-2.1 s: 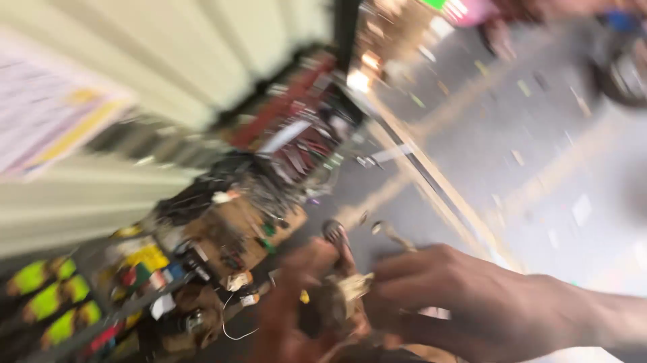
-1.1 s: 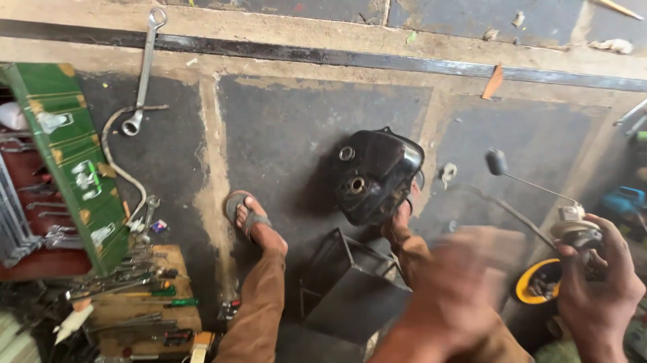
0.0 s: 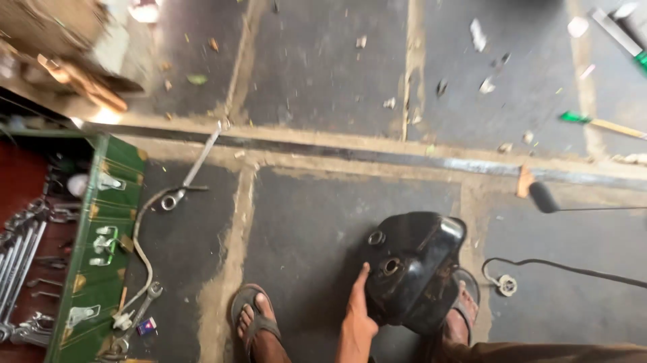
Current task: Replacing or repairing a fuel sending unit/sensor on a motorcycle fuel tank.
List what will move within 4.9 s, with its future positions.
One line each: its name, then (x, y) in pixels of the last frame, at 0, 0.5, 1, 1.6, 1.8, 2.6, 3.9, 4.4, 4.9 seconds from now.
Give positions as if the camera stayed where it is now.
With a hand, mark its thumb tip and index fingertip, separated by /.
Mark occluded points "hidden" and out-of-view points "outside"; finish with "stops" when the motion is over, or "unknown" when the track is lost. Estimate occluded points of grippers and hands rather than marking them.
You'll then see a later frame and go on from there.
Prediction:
black motorcycle fuel tank: (414, 270) (403, 257) (404, 247) (376, 259) (378, 261) (379, 255) (389, 278) (389, 273) (397, 265)
fuel sending unit with float and grey cable: hidden outside outside (550, 288) (475, 273) (414, 218) (401, 217) (407, 224) (389, 240)
left hand: (364, 262)/(385, 268) (355, 270)/(373, 267) (358, 256)/(363, 258) (324, 261)/(324, 270) (328, 260)/(330, 272) (329, 261)/(324, 251) (402, 299)/(389, 286) (388, 286)/(381, 278) (400, 245)/(393, 232)

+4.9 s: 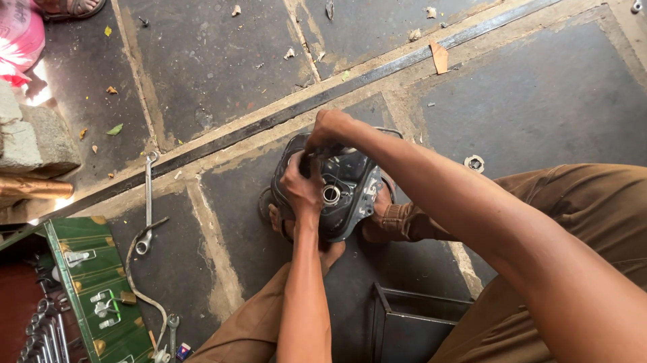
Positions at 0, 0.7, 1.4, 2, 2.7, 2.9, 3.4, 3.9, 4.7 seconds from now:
fuel sending unit with float and grey cable: (309, 159) (318, 157) (322, 163) (327, 183) (324, 185) (322, 185) (330, 185) stops
left hand: (316, 158)/(307, 151) (314, 160)/(312, 160) (313, 167)/(310, 167) (312, 189)/(318, 178) (329, 185)/(317, 178) (332, 189)/(319, 178) (336, 190)/(322, 175) (336, 193)/(324, 179) (335, 187)/(324, 176)
right hand: (309, 153)/(327, 151) (328, 149)/(323, 141) (325, 150)/(324, 144) (340, 180)/(333, 174) (348, 177)/(330, 173) (346, 178)/(331, 173) (358, 207)/(350, 198) (356, 226)/(347, 212) (365, 206)/(362, 202)

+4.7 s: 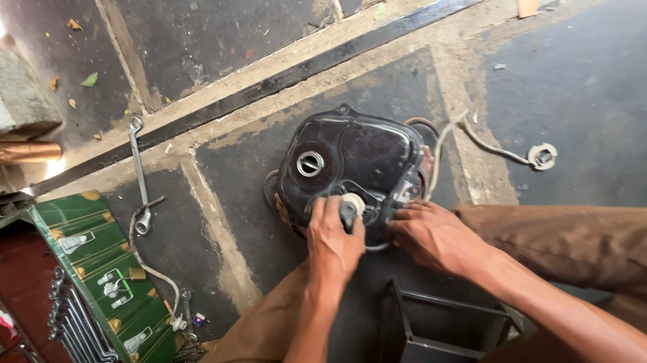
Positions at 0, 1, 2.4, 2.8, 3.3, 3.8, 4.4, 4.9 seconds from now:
left hand: (358, 217)/(344, 201) (348, 207)/(330, 192) (356, 240)/(354, 228) (377, 255)/(379, 237) (356, 208)/(343, 208) (347, 204)/(339, 182) (347, 202)/(339, 187) (346, 199)/(343, 186)
right hand: (397, 242)/(393, 234) (393, 240)/(393, 230) (364, 236)/(351, 203) (378, 226)/(360, 202) (388, 232)/(391, 220) (386, 268)/(373, 238) (371, 295)/(360, 258) (371, 301)/(350, 254)

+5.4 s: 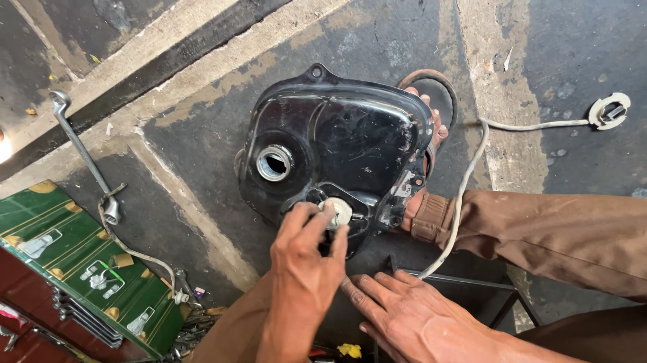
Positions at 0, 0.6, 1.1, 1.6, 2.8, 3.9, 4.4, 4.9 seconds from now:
fuel sending unit with float and grey cable: (335, 213) (344, 210) (344, 209) (342, 208) (351, 202) (343, 201) (343, 201) (347, 221)
metal retaining ring: (609, 111) (609, 111) (609, 111) (609, 111) (609, 111) (606, 117) (615, 116) (644, 120)
left hand: (340, 226)/(331, 206) (341, 231)/(342, 227) (327, 249)/(340, 236) (344, 247)/(344, 213) (345, 235)/(337, 225) (407, 346)/(395, 320) (555, 163)/(568, 144) (568, 169)/(576, 160)
right hand: (365, 329)/(348, 283) (364, 331)/(347, 288) (366, 329)/(338, 284) (365, 312)/(357, 275) (368, 243)/(390, 239) (606, 130)/(609, 98) (611, 135)/(609, 110) outside/(640, 116)

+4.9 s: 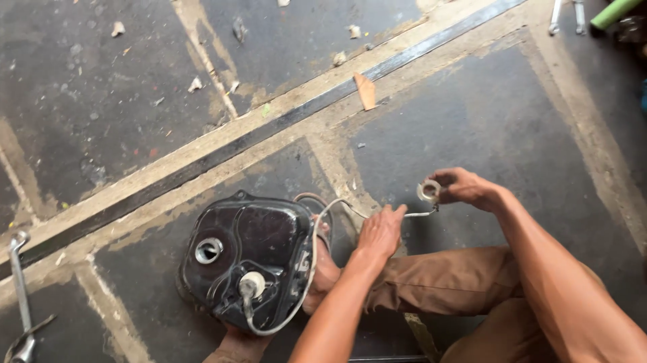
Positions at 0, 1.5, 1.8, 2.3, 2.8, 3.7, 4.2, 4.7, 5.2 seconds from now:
fuel sending unit with float and grey cable: (252, 284) (208, 348) (200, 357) (186, 361) (186, 360) outside outside outside outside
metal retaining ring: (429, 190) outside outside outside outside outside outside outside outside
left hand: (395, 220)/(398, 215) (352, 345)/(362, 316) (356, 358)/(365, 328) outside/(361, 361) outside outside outside outside outside
right hand: (436, 198)/(424, 187) (442, 302)/(404, 276) (431, 338)/(405, 315) (400, 339)/(388, 321) outside outside outside outside outside

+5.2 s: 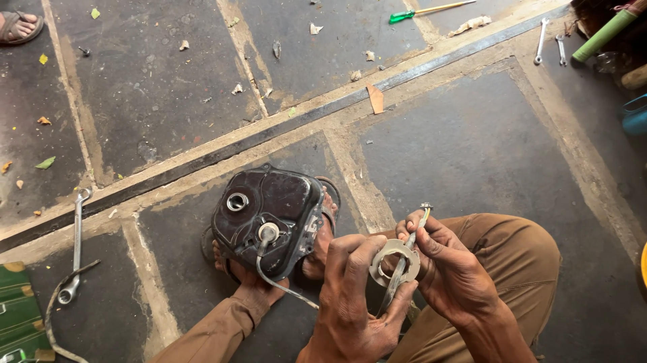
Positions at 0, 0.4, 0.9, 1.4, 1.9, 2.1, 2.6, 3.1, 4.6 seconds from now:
metal retaining ring: (395, 264) (389, 264) (388, 260) (384, 259) (384, 264) (383, 264) (383, 263) (369, 262) (386, 233)
left hand: (414, 288)/(381, 237) (409, 286)/(372, 236) (407, 283)/(371, 240) (402, 280)/(366, 243) (401, 287)/(363, 243) (399, 288)/(363, 246) (400, 287)/(367, 246) (369, 283)/(352, 223) (351, 263)/(360, 262)
right hand: (424, 229)/(412, 227) (422, 228)/(410, 228) (419, 229)/(409, 227) (416, 231)/(406, 229) (415, 229)/(406, 230) (414, 230)/(405, 230) (410, 232)/(398, 232) (408, 233)/(403, 227) (399, 218)/(389, 221)

